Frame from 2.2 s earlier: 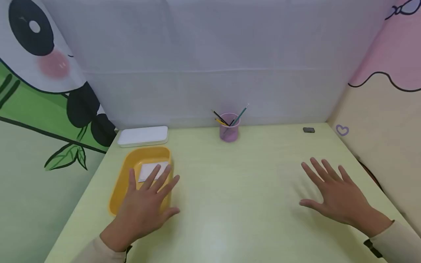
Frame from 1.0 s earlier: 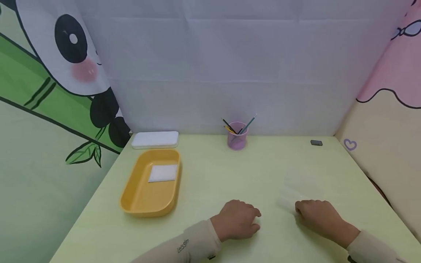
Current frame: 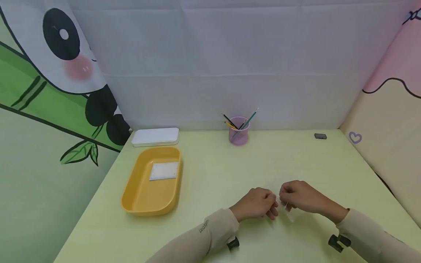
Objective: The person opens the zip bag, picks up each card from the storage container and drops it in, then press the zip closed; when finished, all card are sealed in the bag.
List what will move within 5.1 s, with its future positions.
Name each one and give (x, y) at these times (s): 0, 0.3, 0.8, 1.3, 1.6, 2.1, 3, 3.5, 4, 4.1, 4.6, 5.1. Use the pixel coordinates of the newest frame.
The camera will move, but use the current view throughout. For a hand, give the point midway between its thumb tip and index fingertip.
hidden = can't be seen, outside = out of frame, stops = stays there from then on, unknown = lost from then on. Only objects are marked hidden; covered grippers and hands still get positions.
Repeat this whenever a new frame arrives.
clear plastic zip bag: (282, 200) (276, 192) (276, 195) (275, 189) (274, 187) (274, 183) (267, 190) (267, 192) (269, 192) (269, 191) (268, 190) (268, 187)
left hand: (269, 201) (268, 200) (260, 203) (260, 195) (262, 192) (262, 190) (259, 187) (256, 188) (257, 187) (258, 188) (241, 182) (153, 160)
right hand: (274, 198) (269, 195) (276, 192) (272, 190) (275, 190) (276, 194) (266, 195) (259, 198) (257, 190) (257, 189) (260, 187) (261, 184)

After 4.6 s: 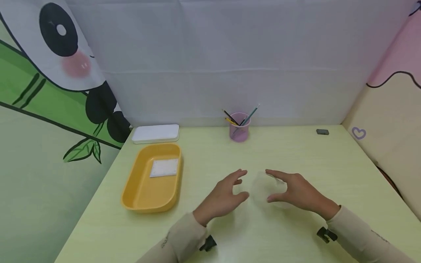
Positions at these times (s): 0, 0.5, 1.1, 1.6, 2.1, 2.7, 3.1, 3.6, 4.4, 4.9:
clear plastic zip bag: (268, 188) (269, 185) (272, 185) (270, 185) (273, 185) (275, 186) (277, 185) (280, 185) (275, 175) (276, 171)
blank white card: (164, 168) (164, 168) (164, 168) (164, 168) (167, 167) (167, 168) (162, 160) (178, 151) (237, 164) (259, 169)
left hand: (241, 180) (153, 158) (161, 162) (156, 166) (159, 169) (159, 168) (153, 161) (168, 154) (224, 165) (243, 170)
right hand: (260, 184) (261, 181) (263, 180) (261, 181) (264, 182) (266, 183) (268, 183) (270, 182) (263, 171) (264, 168)

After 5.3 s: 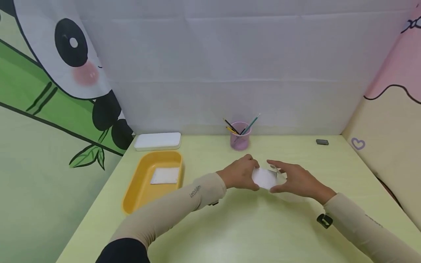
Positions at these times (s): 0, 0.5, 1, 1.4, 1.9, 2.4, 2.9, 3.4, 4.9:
blank white card: (264, 178) (270, 182) (275, 184) (277, 183) (281, 178) (281, 179) (282, 183) (283, 183) (285, 190)
left hand: (252, 177) (254, 178) (256, 181) (246, 174) (177, 149) (161, 170) (161, 175) (161, 177) (149, 175)
right hand: (263, 175) (264, 174) (262, 175) (262, 175) (266, 167) (266, 165) (267, 167) stops

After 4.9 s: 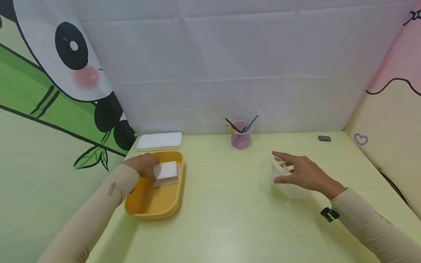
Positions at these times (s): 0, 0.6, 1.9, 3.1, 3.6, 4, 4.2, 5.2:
blank white card: (166, 170) (187, 154) (253, 167) (272, 172) (277, 176) (279, 178) (281, 180) (285, 180)
left hand: (152, 175) (174, 155) (237, 166) (257, 172) (254, 176) (252, 178) (245, 174) (171, 168)

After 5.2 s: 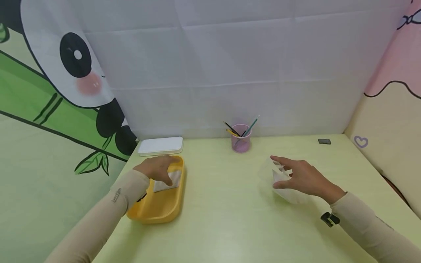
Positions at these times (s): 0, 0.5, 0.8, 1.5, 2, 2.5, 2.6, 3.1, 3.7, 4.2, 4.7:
white card with handwriting: (168, 182) (168, 182) (171, 181) (170, 180) (168, 180) (168, 175) (168, 172) (165, 164) (192, 159) (224, 158) (239, 170)
left hand: (171, 172) (167, 180) (163, 184) (161, 185) (157, 185) (158, 179) (159, 176) (158, 167) (185, 159) (216, 159) (232, 170)

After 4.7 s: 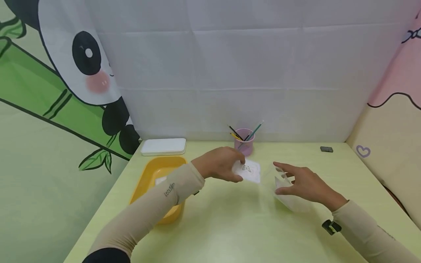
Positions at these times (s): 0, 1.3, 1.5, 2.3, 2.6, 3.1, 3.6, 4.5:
white card with handwriting: (247, 170) (265, 180) (266, 179) (283, 186) (282, 187) (284, 187) stops
left hand: (236, 172) (252, 182) (252, 180) (255, 185) (259, 192) (242, 183) (195, 171) (167, 180)

